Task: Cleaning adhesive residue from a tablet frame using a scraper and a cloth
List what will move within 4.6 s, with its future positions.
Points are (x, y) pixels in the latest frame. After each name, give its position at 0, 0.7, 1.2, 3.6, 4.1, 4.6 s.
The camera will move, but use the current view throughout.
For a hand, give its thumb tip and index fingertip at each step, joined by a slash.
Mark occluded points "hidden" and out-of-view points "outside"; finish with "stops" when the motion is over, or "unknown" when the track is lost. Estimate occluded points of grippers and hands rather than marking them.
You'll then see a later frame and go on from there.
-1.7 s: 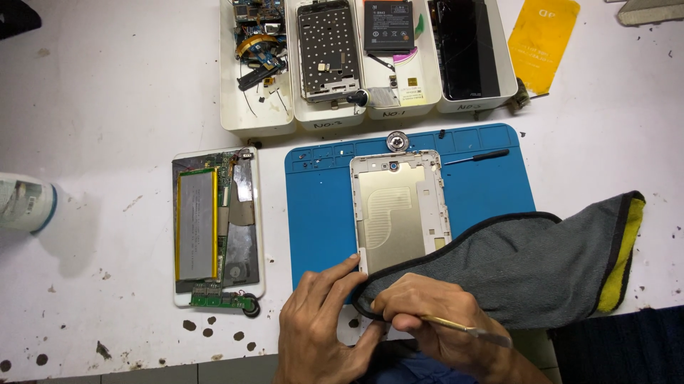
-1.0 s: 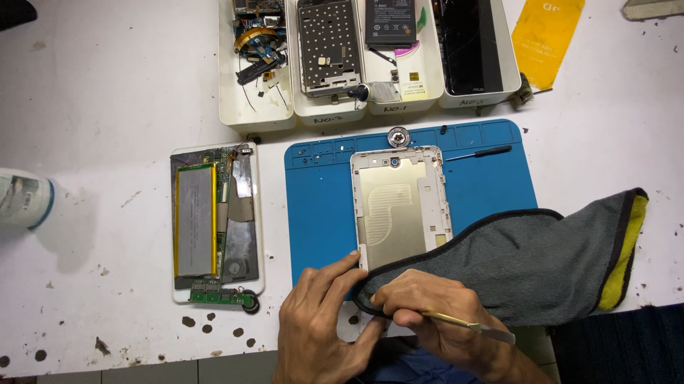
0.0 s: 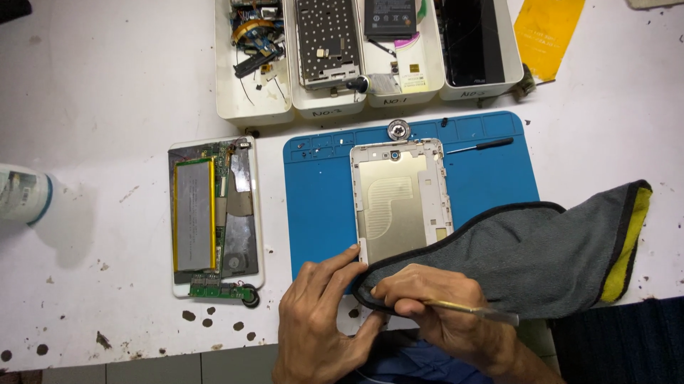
thin metal scraper: (454, 307) (478, 287) (458, 308) (636, 146) (642, 156) outside
grey and yellow cloth: (524, 257) (529, 248) (528, 248) (514, 261) (514, 261) (569, 259)
right hand: (402, 304)/(383, 302) (448, 292)/(429, 287) (422, 310)/(407, 296) (641, 151)/(639, 137) (648, 156)/(641, 145) (447, 332)/(453, 293)

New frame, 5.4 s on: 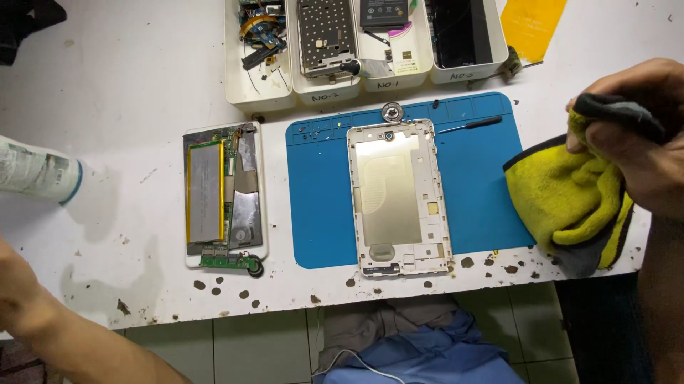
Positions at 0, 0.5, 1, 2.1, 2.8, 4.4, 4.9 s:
grey and yellow cloth: (574, 192) (581, 161) (546, 206) (521, 197) (513, 191) (512, 216) (554, 183)
white spray bottle with orange head: (24, 169) (44, 186) (65, 203) (373, 211) (347, 211) (4, 123) (31, 124)
right hand: (586, 125)/(585, 97) (605, 16)/(590, 50) (480, 141)/(463, 98) (494, 99)/(491, 49) (479, 110)/(470, 64) (459, 157)/(438, 143) (551, 109)/(539, 86)

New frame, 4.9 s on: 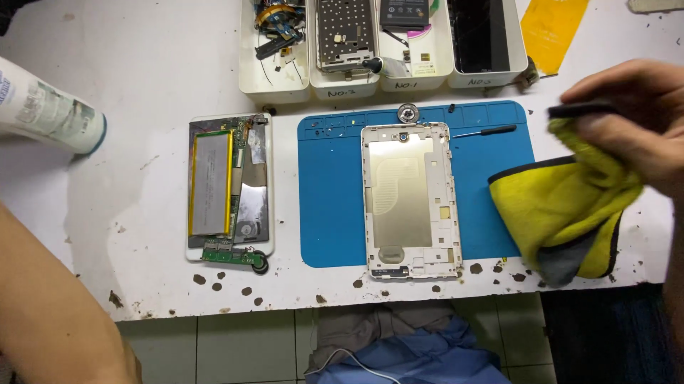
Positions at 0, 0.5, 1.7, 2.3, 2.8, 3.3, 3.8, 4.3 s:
grey and yellow cloth: (566, 203) (555, 210) (523, 218) (518, 216) (519, 216) (520, 214) (521, 216) (515, 214)
white spray bottle with orange head: (36, 108) (109, 115) stops
right hand: (572, 130)/(561, 106) (442, 247)/(428, 228) (405, 269)/(394, 263) (400, 267)/(388, 260) (410, 268)/(394, 260) (401, 268)/(384, 257) (416, 275)/(392, 261) (411, 271)/(389, 256)

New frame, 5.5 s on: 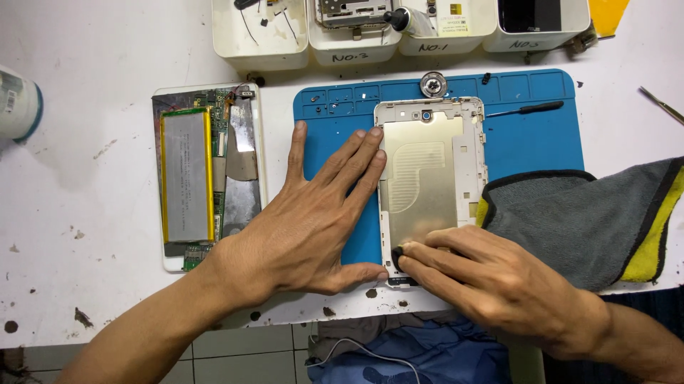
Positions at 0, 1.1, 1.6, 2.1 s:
right hand: (432, 281)/(404, 262) (439, 290)/(410, 272) (437, 294)/(410, 279) (449, 295)/(420, 280)

